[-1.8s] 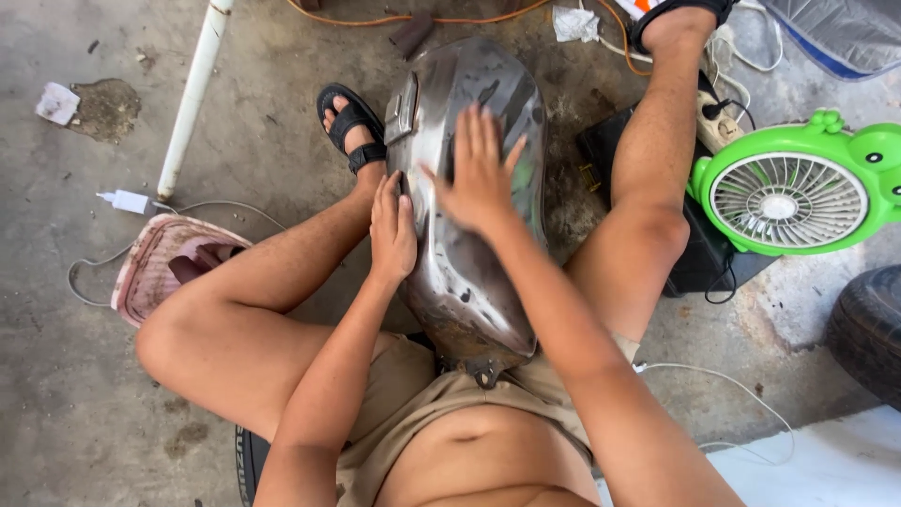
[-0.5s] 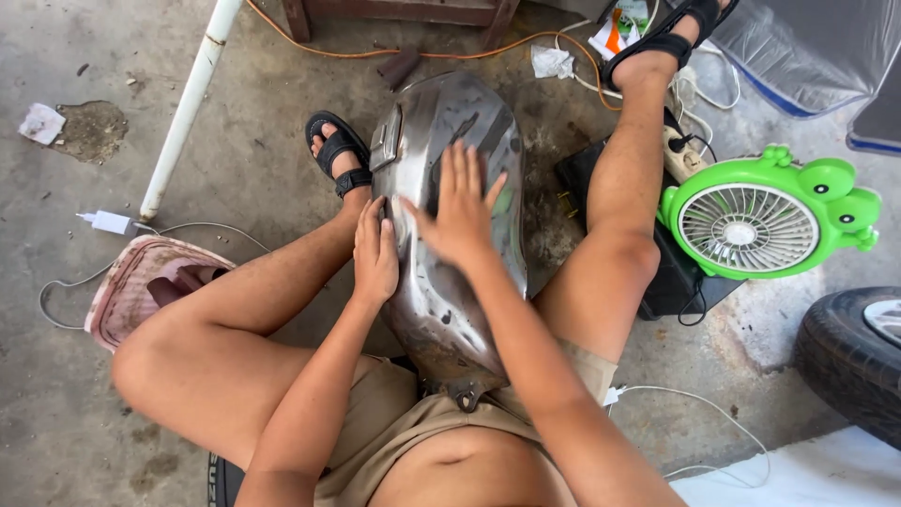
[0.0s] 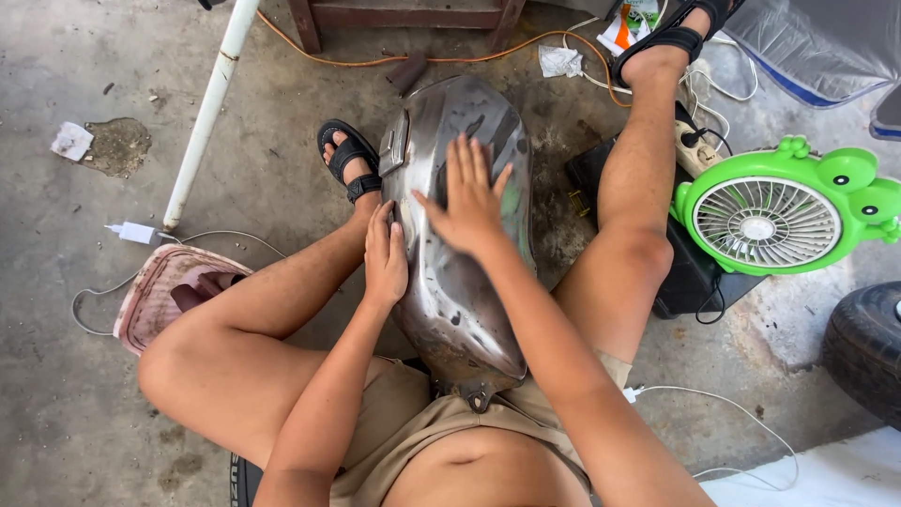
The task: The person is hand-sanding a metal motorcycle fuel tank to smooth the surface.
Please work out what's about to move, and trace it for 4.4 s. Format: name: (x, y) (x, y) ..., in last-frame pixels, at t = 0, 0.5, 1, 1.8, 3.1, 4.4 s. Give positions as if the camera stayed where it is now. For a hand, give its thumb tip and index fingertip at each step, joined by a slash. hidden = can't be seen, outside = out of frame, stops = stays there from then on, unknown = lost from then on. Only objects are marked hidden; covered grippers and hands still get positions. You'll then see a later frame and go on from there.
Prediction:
brown sandpaper piece: (474, 159) (495, 132) (492, 136) (469, 179) (462, 183) (464, 190)
right hand: (415, 192)/(450, 142) (443, 144)/(475, 115) (440, 155)/(470, 120) (410, 211)/(446, 162) (405, 217)/(437, 172) (415, 227)/(440, 180)

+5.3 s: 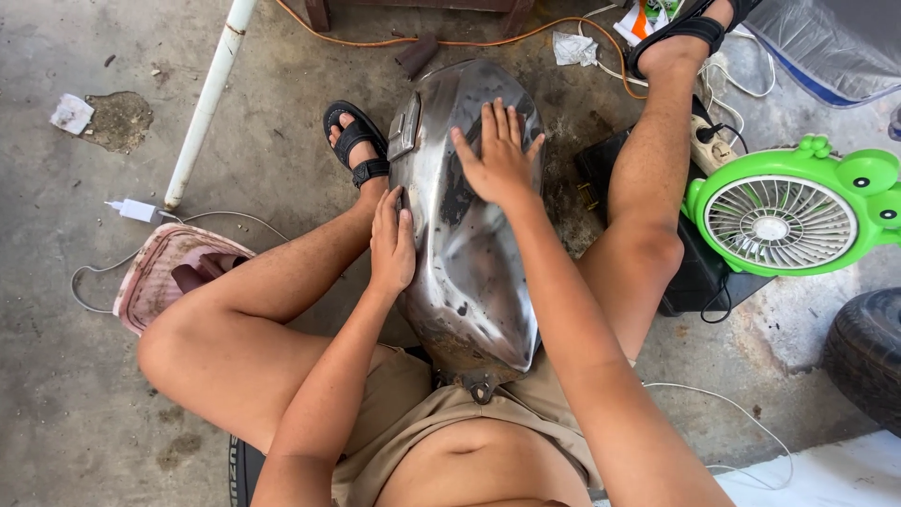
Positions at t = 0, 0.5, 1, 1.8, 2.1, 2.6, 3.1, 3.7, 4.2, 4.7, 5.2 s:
brown sandpaper piece: (504, 127) (486, 157) (467, 188) hidden hidden (499, 137) (498, 131) (489, 129) (487, 123) hidden hidden
right hand: (453, 133)/(484, 108) (445, 155)/(471, 124) (419, 229)/(440, 177) (441, 182)/(469, 141) (424, 185)/(459, 139) (453, 155)/(480, 122) (448, 146)/(481, 109) (432, 145)/(468, 109) (437, 139)/(465, 105) (469, 169)/(487, 130) (438, 233)/(453, 174)

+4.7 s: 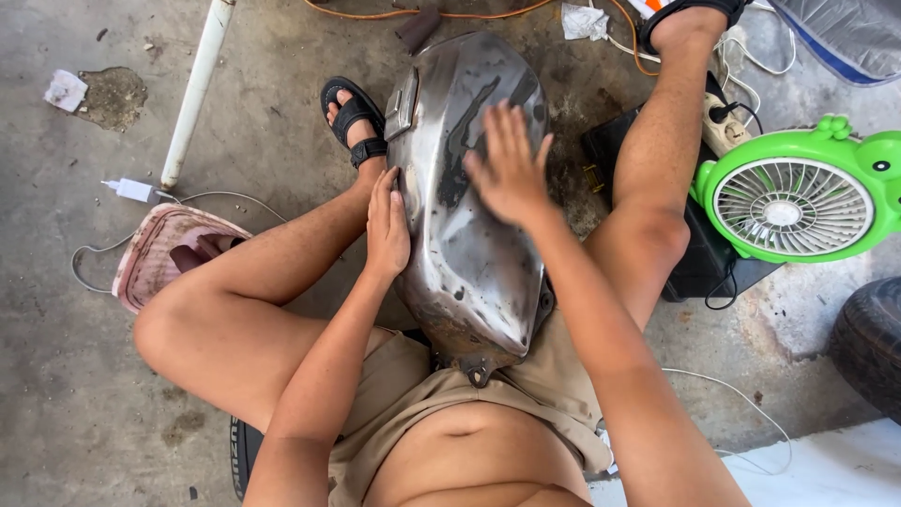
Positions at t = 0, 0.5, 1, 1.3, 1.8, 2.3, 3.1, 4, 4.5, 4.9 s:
brown sandpaper piece: hidden hidden hidden hidden (436, 211) (459, 231) (436, 188) (456, 162) (454, 212) (465, 145)
left hand: (394, 188)/(397, 163) (391, 188)/(392, 162) (395, 187)/(394, 162) (397, 192)/(395, 169) (380, 194)/(379, 161) (488, 239)/(464, 220) (456, 189)/(437, 167) (472, 157)/(453, 157) (471, 203)/(452, 204) (480, 141)/(465, 135)
right hand: (467, 148)/(486, 107) (434, 215)/(450, 154) (437, 206)/(460, 152) (497, 70)/(520, 52) (396, 270)/(406, 209) (593, 159)/(572, 150) (583, 158)/(551, 149) (550, 159)/(535, 157) stops

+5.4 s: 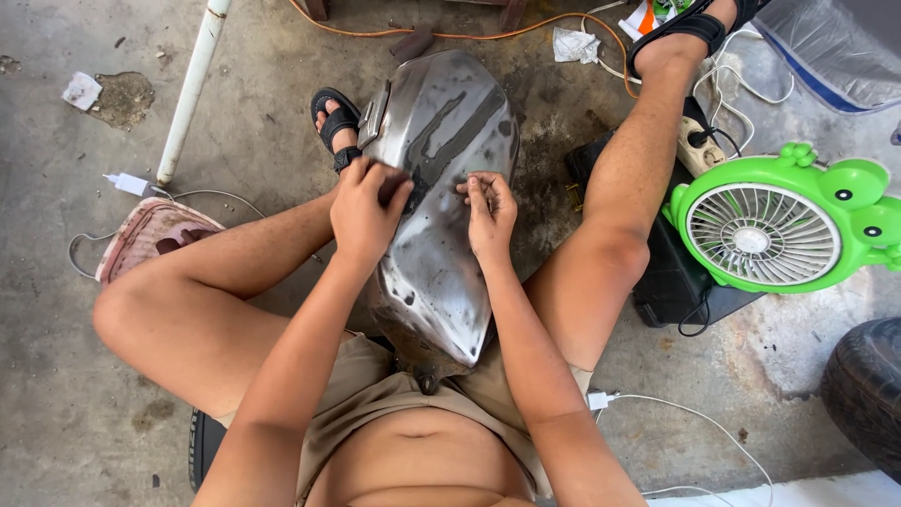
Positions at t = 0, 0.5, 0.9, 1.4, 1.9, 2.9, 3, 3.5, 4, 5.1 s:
brown sandpaper piece: (391, 187) (377, 215) (387, 154) (375, 212) (379, 183) (369, 197) (374, 182) (381, 191) (396, 141) (384, 226)
left hand: (411, 185)/(391, 180) (394, 209)/(381, 205) (403, 152)/(385, 144) (391, 204)/(374, 190) (397, 181)/(376, 165) (383, 191)/(371, 178) (386, 175)/(375, 165) (395, 184)/(379, 176) (410, 138)/(395, 125) (400, 219)/(393, 218)
right hand: (473, 178)/(467, 178) (472, 179)/(466, 178) (473, 180)/(467, 179) (472, 181)/(467, 179) (473, 179)/(467, 180) (490, 178)/(469, 180) (495, 177)/(470, 179) (491, 178)/(471, 180) (486, 175)/(471, 180) (475, 181)/(466, 181)

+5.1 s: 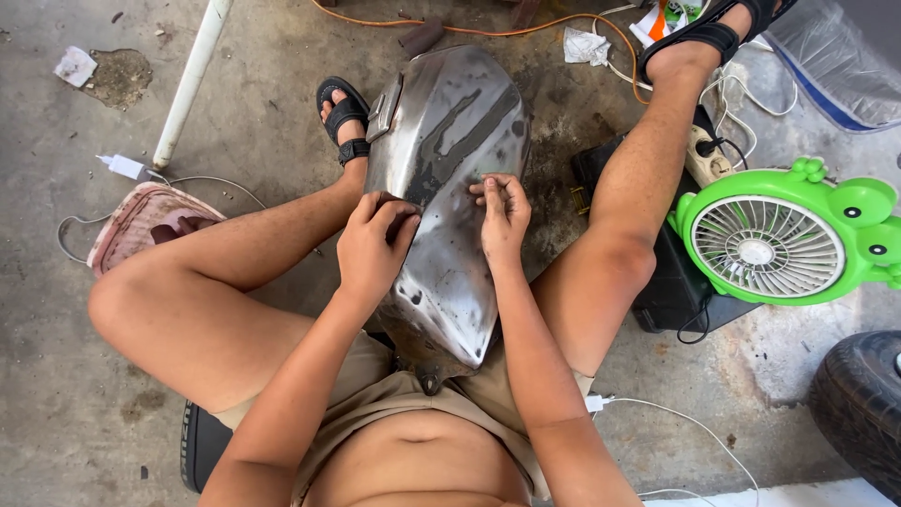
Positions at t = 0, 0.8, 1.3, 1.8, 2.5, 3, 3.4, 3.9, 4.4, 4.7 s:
brown sandpaper piece: (398, 221) (401, 208) (404, 204) (397, 222) (424, 236) (429, 239) (430, 238) (433, 230) (405, 228) (401, 222)
left hand: (414, 215)/(408, 213) (419, 203)/(417, 205) (421, 211)/(420, 207) (417, 241)/(418, 210) (416, 233)/(400, 192) (427, 235)/(411, 206) (431, 232)/(414, 206) (399, 242)/(437, 225) (395, 250)/(417, 246) (398, 252)/(411, 245)
right hand: (489, 178)/(480, 178) (487, 178)/(479, 177) (490, 177)/(484, 177) (489, 178)/(481, 178) (441, 223)/(446, 237) (455, 215)/(458, 250) (457, 207)/(457, 249) (459, 210)/(437, 210) (432, 228)/(433, 216) (420, 220)/(415, 209)

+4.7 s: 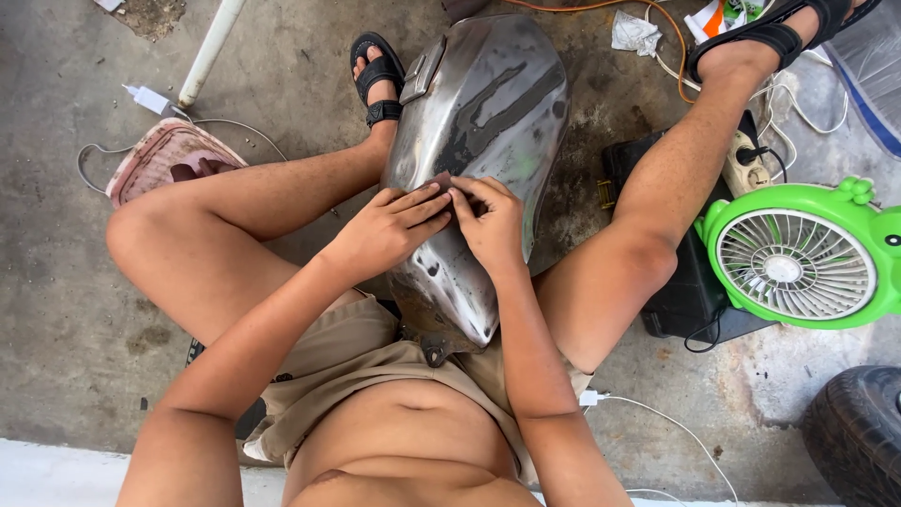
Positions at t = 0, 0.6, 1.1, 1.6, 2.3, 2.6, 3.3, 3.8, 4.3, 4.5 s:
brown sandpaper piece: (438, 190) (440, 186) (454, 187) (452, 187) (467, 146) (445, 190) (443, 153) (450, 164) (444, 179) (459, 145)
left hand: (433, 220)/(446, 214) (454, 219)/(458, 179) (462, 211)/(461, 169) (465, 214)/(460, 169) (475, 171)/(468, 125) (465, 221)/(456, 174) (477, 193)/(454, 131) (493, 227)/(464, 149) (490, 248)/(455, 164) (501, 209)/(467, 128)
right hand: (456, 192)/(452, 180) (500, 165)/(497, 167) (503, 164)/(499, 167) (503, 162)/(497, 169) (507, 164)/(499, 172) (505, 164)/(501, 168) (505, 163)/(499, 168) (503, 162)/(500, 168) (506, 159)/(496, 163) (517, 157)/(500, 160)

